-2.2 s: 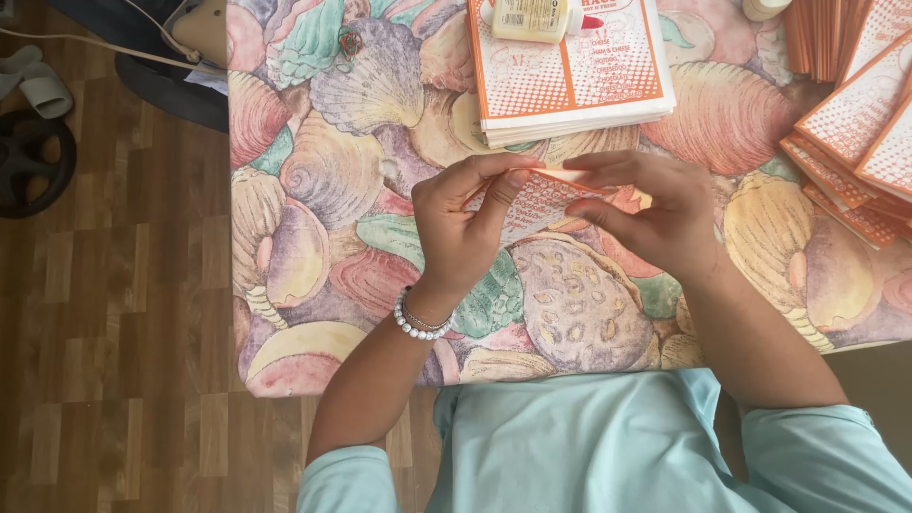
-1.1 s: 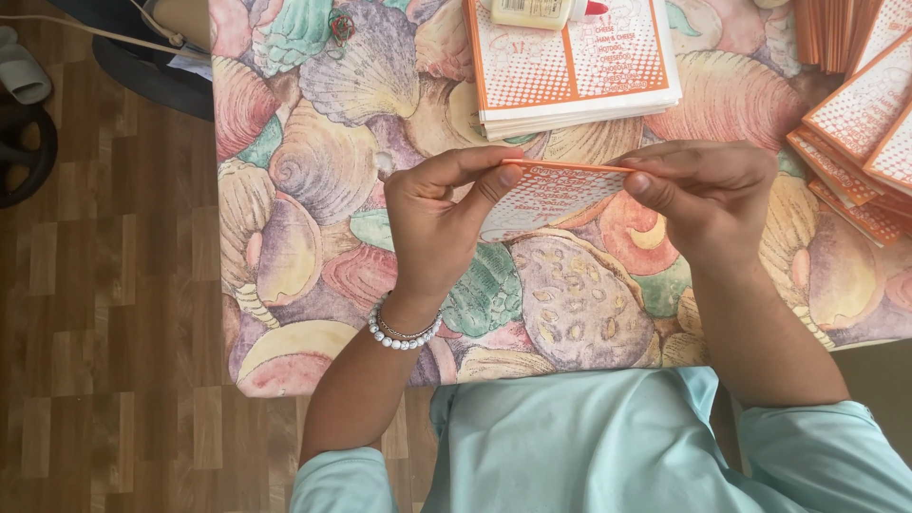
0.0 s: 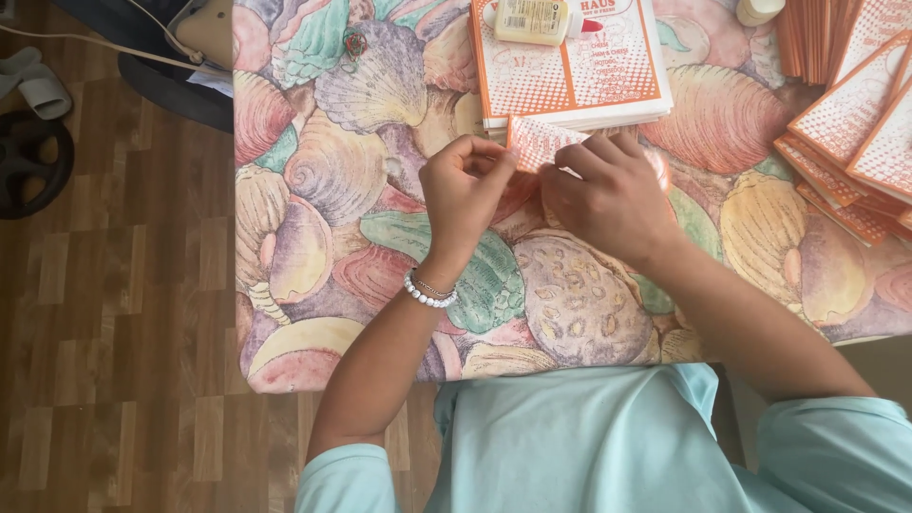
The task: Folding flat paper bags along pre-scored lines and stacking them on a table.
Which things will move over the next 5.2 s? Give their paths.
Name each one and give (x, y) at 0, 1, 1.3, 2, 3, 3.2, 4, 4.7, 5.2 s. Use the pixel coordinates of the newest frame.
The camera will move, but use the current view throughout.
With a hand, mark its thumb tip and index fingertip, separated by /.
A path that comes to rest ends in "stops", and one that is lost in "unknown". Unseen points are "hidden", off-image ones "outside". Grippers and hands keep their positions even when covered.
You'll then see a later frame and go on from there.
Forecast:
folded orange and white paper bag: (573, 151) (591, 203) (592, 203) (585, 206) (581, 208) (577, 212) (585, 205) stops
left hand: (513, 155)/(508, 157) (547, 256)/(547, 201) (547, 255)/(547, 201) (541, 261)/(549, 203) (544, 264)/(557, 197) (541, 265)/(555, 197) (538, 264)/(549, 200) stops
right hand: (545, 178)/(551, 180) (595, 248)/(579, 254) (611, 247)/(598, 250) (648, 235)/(622, 242) (619, 212)/(597, 199) (561, 196)/(553, 186) (627, 254)/(613, 252) (664, 173)/(644, 160) (636, 243)/(629, 245)

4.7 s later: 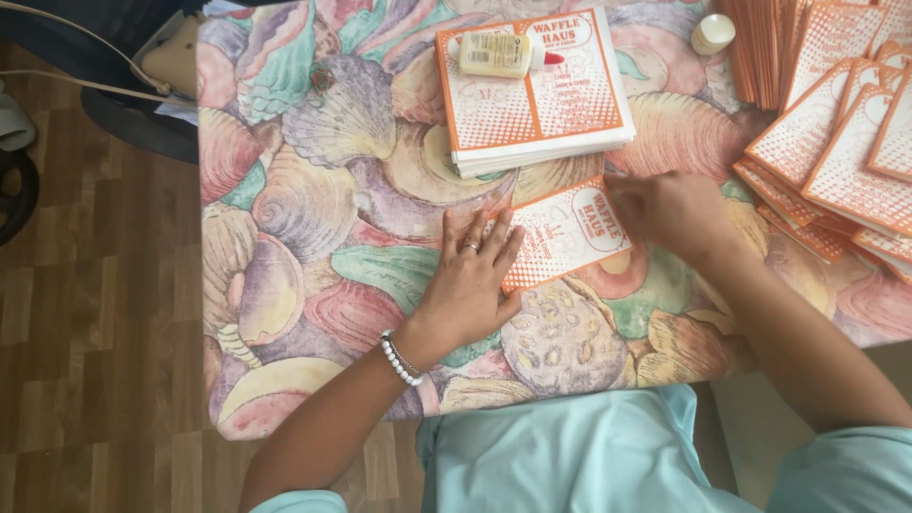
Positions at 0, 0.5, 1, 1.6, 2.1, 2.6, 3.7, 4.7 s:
folded orange and white paper bag: (559, 234) (555, 233) (548, 238) (573, 251) (682, 162) hidden hidden hidden
left hand: (516, 292)/(521, 229) (516, 290)/(520, 235) (516, 275)/(520, 233) (555, 221)/(543, 216) (607, 176)/(591, 181) (496, 168)/(499, 140) (497, 141)/(452, 107) (472, 179)/(472, 142)
right hand: (630, 196)/(610, 183) (606, 268)/(600, 271) (578, 211)/(557, 198) (564, 233)/(583, 215) (711, 180)/(735, 119) unknown

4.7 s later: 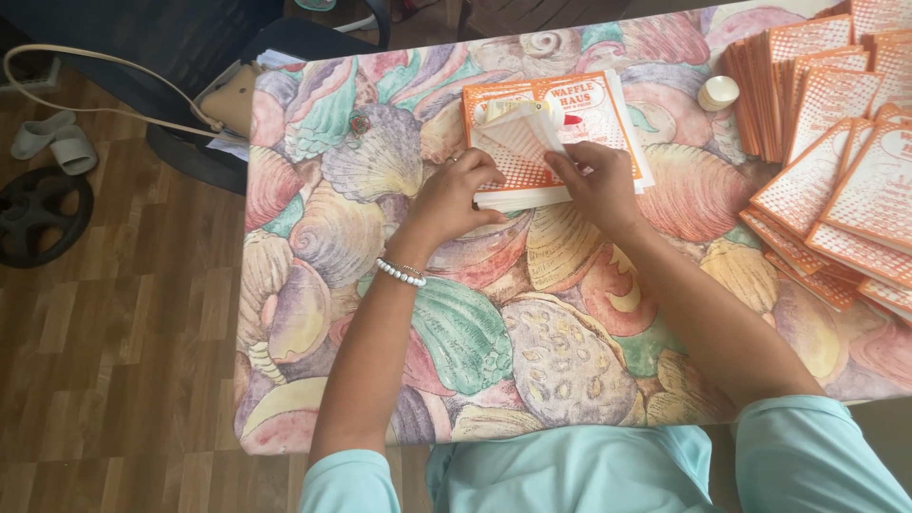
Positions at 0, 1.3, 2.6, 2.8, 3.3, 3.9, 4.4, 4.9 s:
bunch of unfolded printed paper bag sheets: (544, 135) (549, 144) (555, 72) (541, 126) (563, 179) (554, 175) (554, 189) (555, 190)
left hand: (499, 217)/(500, 184) (496, 171)/(499, 158) (465, 69)/(458, 85) (448, 112)/(447, 99) (481, 188)/(479, 175) (465, 186)/(473, 186) (467, 190)/(473, 182) (468, 194)/(474, 182)
right hand: (553, 157)/(557, 156) (533, 160)/(540, 153) (570, 114)/(618, 105) (599, 129)/(652, 39) (614, 185)/(637, 152) (611, 194)/(628, 168) (606, 201)/(624, 162) (609, 202)/(627, 174)

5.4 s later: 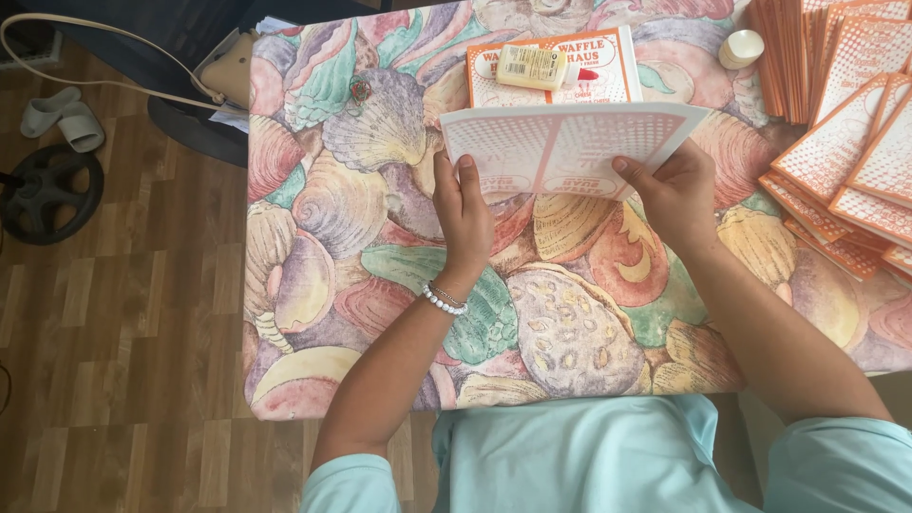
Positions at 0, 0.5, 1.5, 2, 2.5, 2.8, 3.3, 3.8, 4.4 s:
bunch of unfolded printed paper bag sheets: (559, 150) (560, 150) (562, 139) (562, 132) (564, 130) (559, 134) (551, 142) (599, 304) (583, 282)
left hand: (465, 159)/(477, 154) (469, 161)/(479, 157) (466, 158)/(478, 155) (472, 153)/(482, 147) (478, 153)/(484, 146) (477, 160)/(481, 148) (476, 164)/(481, 157) (480, 265)/(478, 248) (500, 229)/(506, 227)
right hand: (618, 166)/(637, 138) (616, 167)/(633, 145) (619, 160)/(629, 143) (616, 163)/(619, 145) (609, 166)/(615, 140) (637, 113)/(686, 48) (551, 77)/(554, 80) (572, 213)/(564, 205) (562, 218)/(554, 212)

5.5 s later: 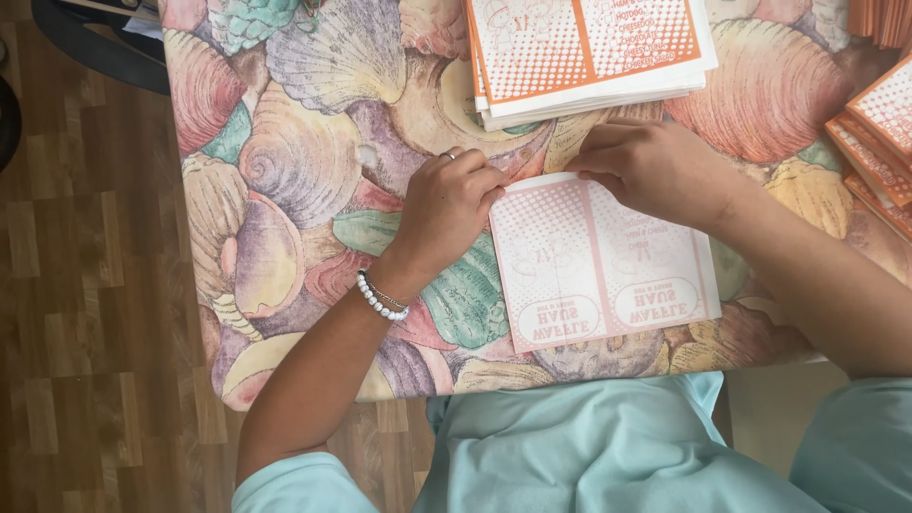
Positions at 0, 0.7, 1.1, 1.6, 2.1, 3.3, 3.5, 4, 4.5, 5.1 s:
left hand: (501, 190)/(505, 186) (497, 193)/(515, 195) (500, 203)/(515, 204) (507, 203)/(504, 207) (507, 202)/(508, 201) (531, 232)/(546, 190) (532, 230)/(552, 187) (539, 230)/(558, 191) (544, 221)/(582, 183) (555, 222)/(595, 179)
right hand: (582, 173)/(579, 171) (590, 192)/(584, 188) (585, 198)/(587, 195) (587, 198)/(570, 190) (587, 197)/(560, 192) (595, 198)/(592, 196) (597, 195)/(594, 192) (647, 192)/(626, 187) (647, 189)/(620, 185) (667, 187)/(644, 180)

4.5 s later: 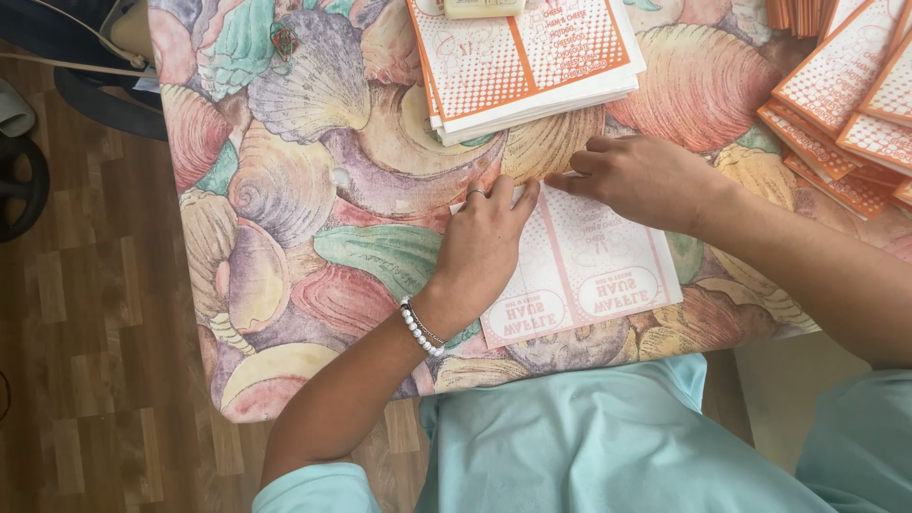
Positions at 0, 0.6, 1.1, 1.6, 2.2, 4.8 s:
left hand: (502, 221)/(531, 183) (511, 221)/(542, 178) (516, 214)/(546, 179) (515, 213)/(543, 180) (518, 217)/(541, 186) (530, 204)/(533, 175)
right hand: (593, 183)/(569, 182) (612, 180)/(590, 175) (615, 175)/(611, 174) (630, 170)/(624, 171) (602, 185)/(585, 185) unknown

